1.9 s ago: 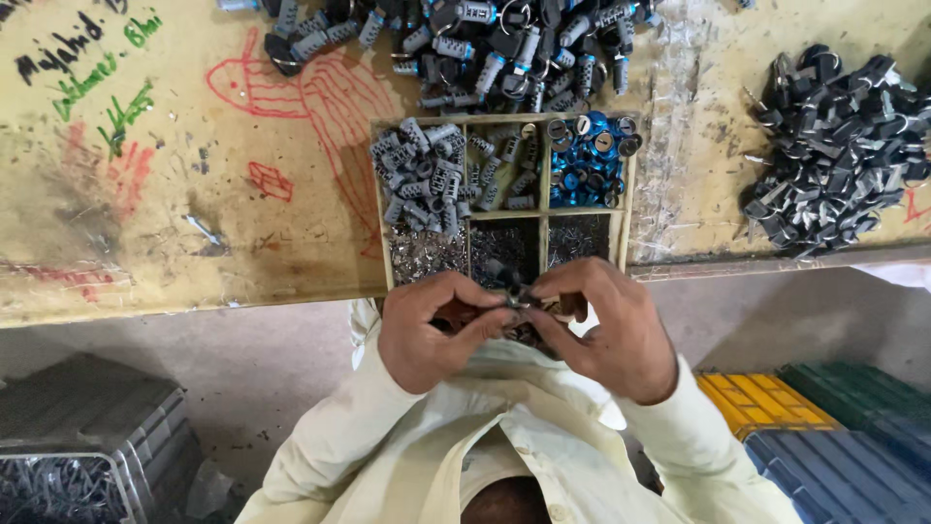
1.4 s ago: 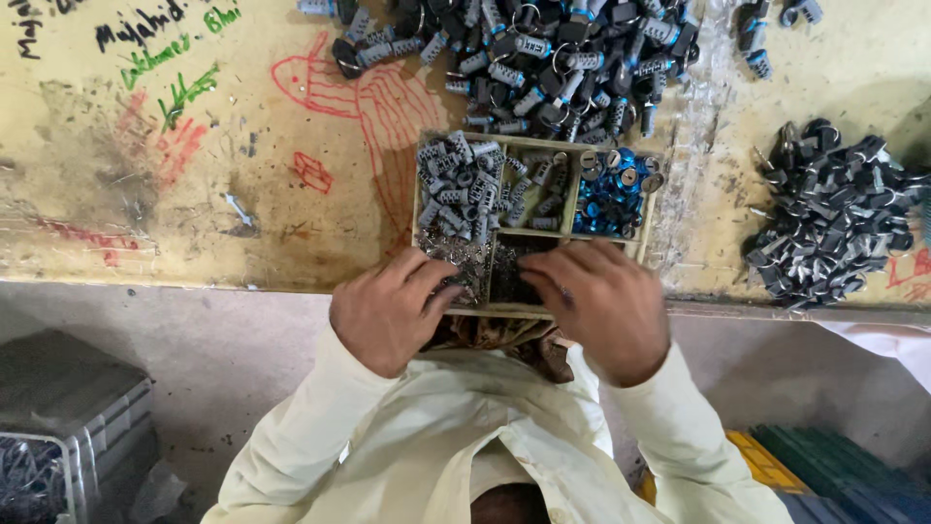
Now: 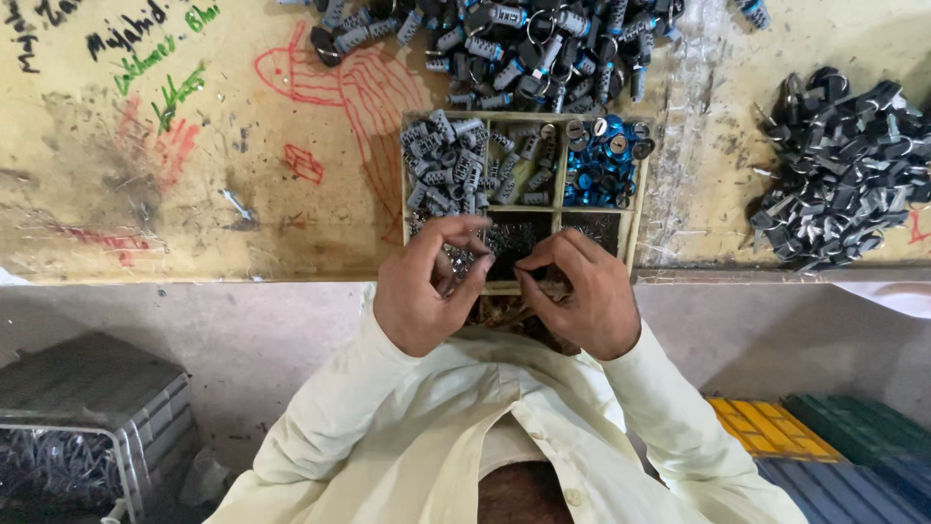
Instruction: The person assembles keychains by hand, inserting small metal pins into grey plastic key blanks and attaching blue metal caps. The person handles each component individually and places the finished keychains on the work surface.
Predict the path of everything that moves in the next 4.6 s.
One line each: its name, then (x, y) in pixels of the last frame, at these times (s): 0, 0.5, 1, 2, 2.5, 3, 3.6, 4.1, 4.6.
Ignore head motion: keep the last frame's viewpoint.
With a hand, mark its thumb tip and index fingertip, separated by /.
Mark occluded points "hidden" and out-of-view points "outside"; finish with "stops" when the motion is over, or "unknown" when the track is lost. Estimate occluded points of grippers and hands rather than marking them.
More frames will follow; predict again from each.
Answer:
small metal shutter piece: (484, 250) (530, 263) (535, 283) (529, 292) (519, 282) (531, 284) (531, 284) (525, 282) (537, 285)
left hand: (483, 270)/(488, 245) (509, 272)/(521, 247) (517, 288)/(525, 275) (520, 297)/(520, 286) (515, 291)/(511, 278) (520, 293)/(511, 279) (523, 289)/(524, 278) (520, 286)/(526, 275) (527, 295)/(520, 279)
right hand: (524, 279)/(529, 261) (547, 274)/(553, 261) (550, 290)/(553, 278) (543, 297)/(546, 286) (551, 264)/(549, 252) (546, 291)/(553, 286) (540, 289)/(555, 283) (577, 266)/(580, 253) (551, 293)/(554, 287)

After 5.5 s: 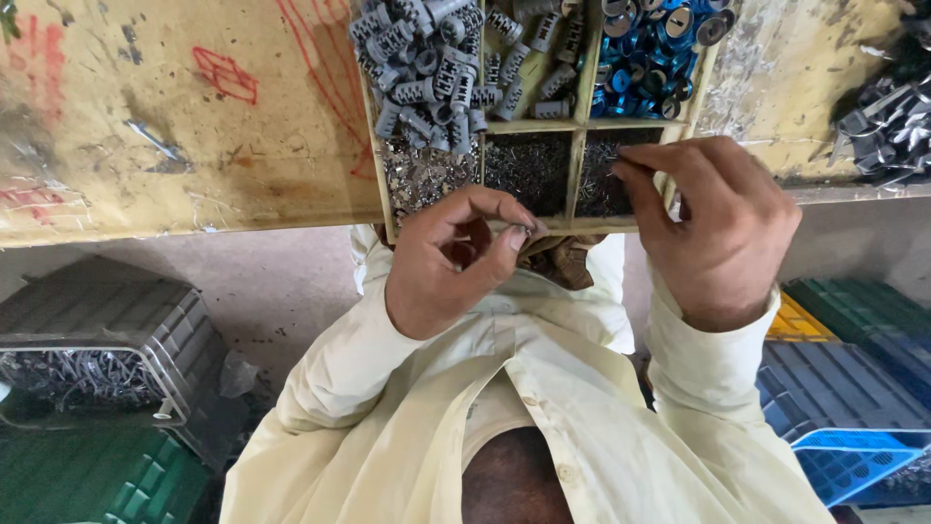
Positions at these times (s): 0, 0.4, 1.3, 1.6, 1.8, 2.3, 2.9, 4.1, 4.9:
grey plastic lock cylinder: hidden hidden hidden hidden hidden (563, 247) (541, 232) (559, 234) (568, 290)
blue metal cap: hidden hidden hidden hidden hidden hidden hidden (587, 220) (587, 296)
small metal shutter piece: (529, 230) (558, 247) (536, 235) (476, 249) (466, 232) (514, 238) (524, 216) hidden hidden
left hand: (518, 239)/(523, 222) (546, 258)/(549, 245) (526, 244)/(524, 231) (469, 270)/(472, 247) (461, 250)/(459, 231) (495, 259)/(493, 242) (526, 234)/(507, 207) (552, 250)/(580, 213) (583, 323)/(605, 281)
right hand: (606, 175)/(619, 171) (621, 194)/(632, 183) (545, 246)/(562, 238) (494, 267)/(492, 244) (508, 103)/(504, 68) (545, 259)/(557, 229) (554, 236)/(555, 221) (584, 231)/(641, 213) (625, 292)/(631, 266)

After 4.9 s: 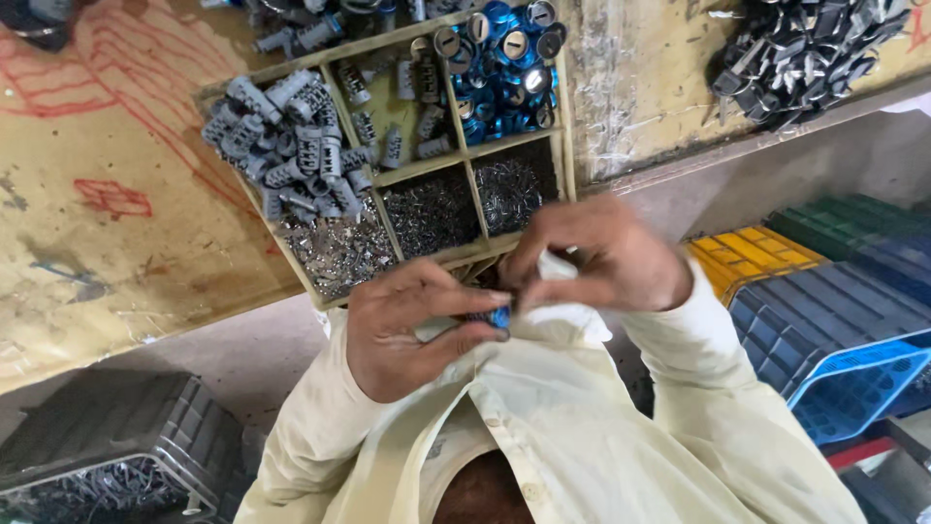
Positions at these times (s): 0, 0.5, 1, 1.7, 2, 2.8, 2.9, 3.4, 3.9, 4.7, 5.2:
grey plastic lock cylinder: (480, 316) (451, 284) (430, 287) (576, 77) stops
blue metal cap: (500, 316) (468, 283) (452, 281) (588, 93) stops
pair of black-headed keys on a ring: hidden (707, 159) (479, 283) (602, 115) stops
small metal shutter piece: hidden hidden hidden hidden hidden (334, 269) (342, 283) (429, 277) (428, 276) (421, 283) (489, 269)
left hand: (489, 349)/(492, 307) (461, 300)/(462, 267) (436, 315)/(438, 283) (335, 276)/(321, 268) (332, 292)/(310, 283) (326, 291)/(319, 277) (332, 295)/(326, 279) (404, 297)/(413, 274) (406, 292)/(408, 268) (413, 298)/(409, 274) (467, 279)/(480, 259)
right hand: (517, 310)/(519, 283) (700, 175)/(723, 152) (491, 287)/(489, 270) (524, 153)/(529, 154) (407, 243)/(399, 230) (423, 251)/(417, 241) (427, 256)/(418, 244) (455, 273)/(451, 267) (448, 271)/(446, 266) (496, 217)/(500, 213) (501, 265)/(516, 256)

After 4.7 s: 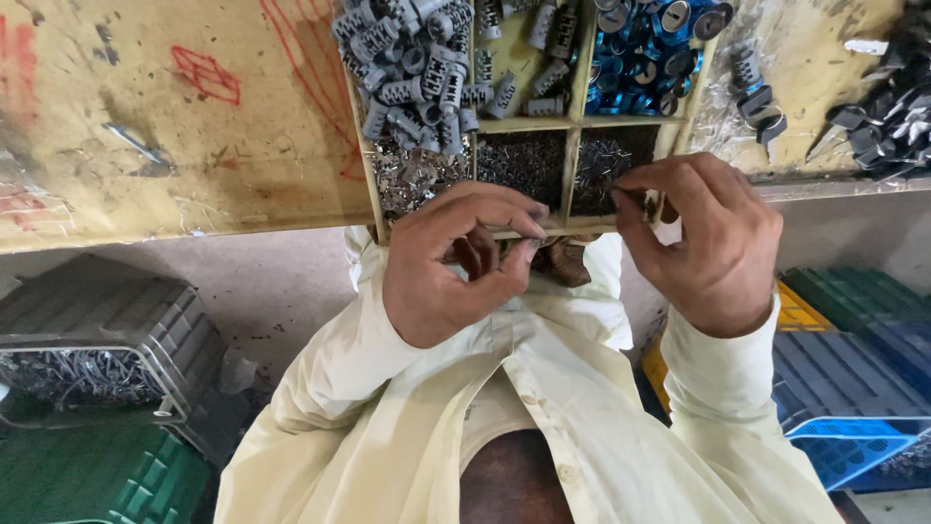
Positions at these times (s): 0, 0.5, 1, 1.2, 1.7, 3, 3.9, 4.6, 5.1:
grey plastic lock cylinder: hidden hidden hidden hidden hidden (578, 238) (527, 248) (531, 240) (555, 240)
small metal shutter piece: (540, 242) (606, 246) (595, 230) (595, 227) (557, 238) (534, 247) (516, 238) hidden hidden
left hand: (525, 255)/(530, 229) (581, 250)/(596, 233) (575, 232)/(594, 235) (574, 228)/(597, 234) (546, 245)/(544, 236) (512, 258)/(507, 236) (517, 257)/(490, 237) (524, 282)/(538, 251) (540, 260)/(568, 231)
right hand: (618, 194)/(630, 190) (617, 245)/(643, 239) (605, 233)/(629, 233) (607, 231)/(633, 230) (559, 234)/(598, 234) (571, 256)/(592, 219) (545, 244)/(540, 235) (630, 81)/(645, 71) (588, 240)/(601, 243)

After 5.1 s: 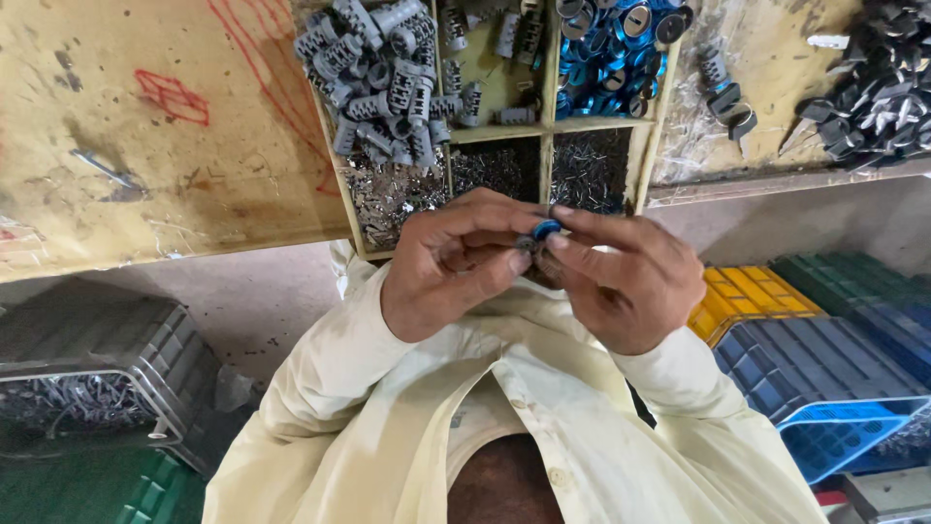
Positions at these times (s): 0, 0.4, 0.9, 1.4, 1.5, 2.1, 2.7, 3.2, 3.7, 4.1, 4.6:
grey plastic lock cylinder: (713, 64) (713, 64) (713, 64) (605, 195) (546, 218) (590, 161) (531, 193) hidden hidden hidden hidden
blue metal cap: (719, 84) (719, 84) (719, 84) (630, 197) (571, 225) (597, 176) (526, 211) hidden hidden hidden hidden
pair of black-headed keys on a ring: (732, 111) (732, 111) (732, 111) (677, 210) (631, 248) (596, 211) (515, 243) hidden hidden hidden hidden
grey plastic lock cylinder: (527, 243) (534, 251) (548, 275) (577, 260) (563, 253) (530, 247) (468, 286) hidden hidden hidden hidden
blue metal cap: (545, 230) (548, 252) (569, 279) (595, 266) (583, 261) (552, 250) (489, 281) hidden hidden hidden hidden
small metal shutter piece: hidden hidden hidden hidden hidden hidden hidden hidden (418, 232) (482, 274) (521, 242)
left hand: (514, 264)/(539, 234) (525, 264)/(536, 220) (551, 304)/(561, 262) (568, 279)/(591, 248) (561, 271)/(580, 244) (530, 261)/(543, 229) (477, 320)/(453, 260) (400, 235)/(389, 218) (405, 237)/(399, 219) (460, 281)/(469, 259) (496, 248)/(511, 225)
right hand: (561, 241)/(573, 244) (569, 257)/(571, 238) (589, 282)/(595, 253) (723, 232)/(766, 177) (673, 267)/(705, 232) (594, 245)/(605, 219) (536, 287)/(526, 263) (495, 218)/(480, 194) (490, 233)/(499, 223) (527, 251)/(534, 238) (546, 241)/(541, 236)

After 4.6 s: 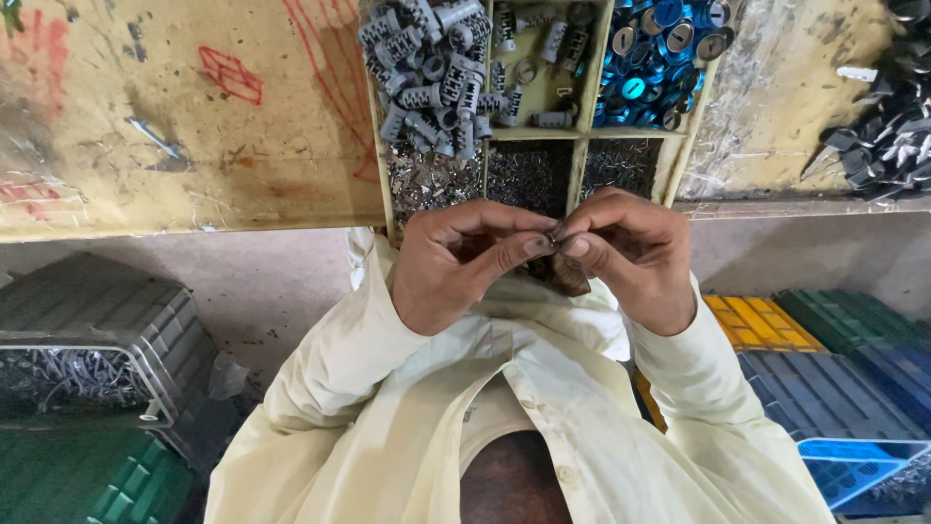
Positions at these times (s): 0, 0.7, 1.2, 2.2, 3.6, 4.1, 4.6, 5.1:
grey plastic lock cylinder: (553, 41) (553, 41) (553, 41) (553, 41) (553, 41) (549, 32) (560, 245) (541, 262)
small metal shutter piece: (554, 240) (545, 236) (580, 225) (567, 219) (459, 242) (471, 227) (547, 273) (526, 257)
left hand: (533, 243)/(548, 223) (529, 247)/(538, 231) (559, 229)/(583, 227) (540, 226)/(567, 219) (455, 264)/(450, 242) (459, 243)/(454, 221) (528, 281)/(526, 264) (517, 273)/(504, 254)
right hand: (577, 243)/(572, 238) (614, 202)/(622, 198) (593, 228)/(610, 227) (577, 226)/(594, 223) (495, 256)/(476, 246) (549, 61)/(537, 45) (563, 265)/(569, 240) (555, 255)/(554, 237)

